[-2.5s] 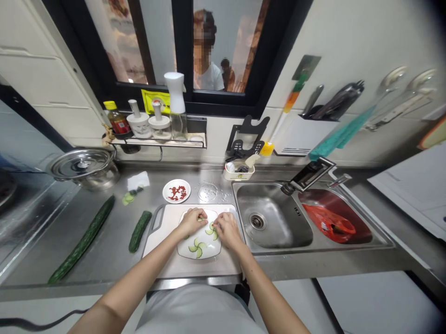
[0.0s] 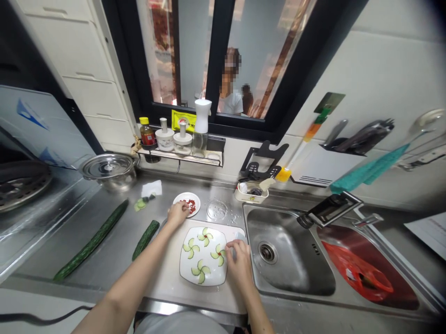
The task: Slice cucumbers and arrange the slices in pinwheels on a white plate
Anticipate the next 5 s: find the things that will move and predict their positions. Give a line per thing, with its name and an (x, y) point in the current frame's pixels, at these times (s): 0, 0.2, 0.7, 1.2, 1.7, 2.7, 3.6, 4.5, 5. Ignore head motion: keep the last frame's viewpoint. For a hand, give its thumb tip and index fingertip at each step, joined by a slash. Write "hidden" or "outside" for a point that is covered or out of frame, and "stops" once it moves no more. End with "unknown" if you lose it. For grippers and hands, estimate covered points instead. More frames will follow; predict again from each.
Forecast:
small red chili piece: hidden hidden hidden (193, 213) (204, 233) (198, 261) (199, 268) stops
left hand: (189, 210)/(189, 208) (184, 208)/(184, 208) (185, 209)/(185, 207) (195, 211)/(194, 213) (206, 232)/(201, 228) (194, 258)/(197, 253) (196, 266)/(198, 264) stops
right hand: (229, 247)/(226, 250) (227, 248)/(224, 251) (228, 250)/(225, 253) (221, 244)/(219, 246) (212, 235)/(210, 235) (204, 264)/(203, 266) stops

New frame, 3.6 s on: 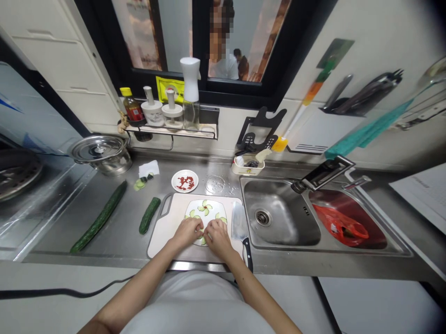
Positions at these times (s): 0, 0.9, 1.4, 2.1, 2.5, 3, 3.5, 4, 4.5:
small red chili piece: hidden hidden hidden hidden hidden hidden (196, 192) (198, 197) (196, 204)
left hand: (199, 232)/(201, 230) (199, 231)/(201, 229) (199, 231)/(202, 230) (183, 184)/(184, 184) (193, 184)/(191, 183) unknown
right hand: (206, 232)/(205, 234) (206, 231)/(206, 232) (206, 231)/(206, 233) (212, 226)/(210, 228) (216, 226)/(213, 228) (217, 223)/(214, 225) (207, 200)/(204, 201) (201, 197)/(198, 197) (199, 205)/(198, 207)

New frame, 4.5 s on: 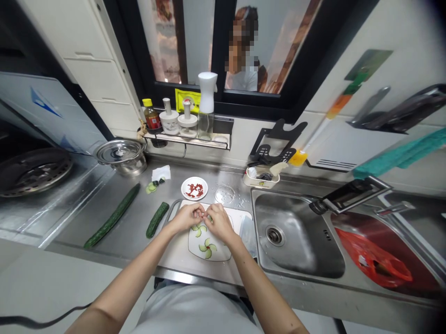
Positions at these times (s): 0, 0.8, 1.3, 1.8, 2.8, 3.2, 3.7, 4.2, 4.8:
small red chili piece: (203, 215) (198, 223) (198, 223) (197, 224) (198, 223) (199, 225) (196, 229) stops
left hand: (200, 218)/(204, 215) (194, 224)/(198, 219) (195, 226)/(198, 222) (194, 226)/(197, 221) (195, 227)/(198, 222) (195, 225)/(198, 221) (190, 225)/(191, 223) (188, 234)/(188, 226) (193, 241)/(193, 232)
right hand: (205, 216)/(204, 218) (201, 226)/(202, 229) (201, 226)/(201, 228) (202, 226)/(203, 227) (202, 225)/(201, 227) (205, 225)/(204, 226) (225, 236)/(221, 236) (234, 249)/(236, 240) (231, 247)/(231, 237)

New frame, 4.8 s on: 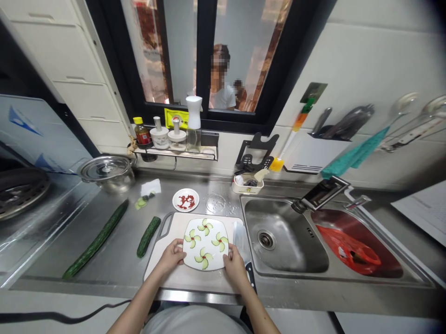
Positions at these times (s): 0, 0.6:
left hand: (188, 253)/(187, 244) (185, 253)/(181, 233)

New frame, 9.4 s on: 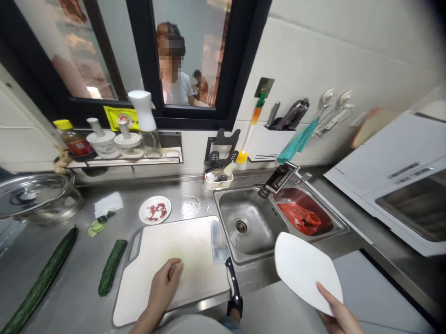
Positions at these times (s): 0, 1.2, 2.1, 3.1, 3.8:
empty white square plate: (307, 272) (220, 222) (192, 207) (189, 205) (189, 205)
left hand: (181, 265)/(181, 262) (195, 238)/(194, 235) (181, 218)/(178, 217) (176, 219)/(174, 214) (168, 227)/(164, 225)
right hand: (307, 288)/(316, 268) (228, 223)/(230, 223) (203, 211)/(204, 209) (198, 208)/(203, 200) (213, 206)/(215, 205)

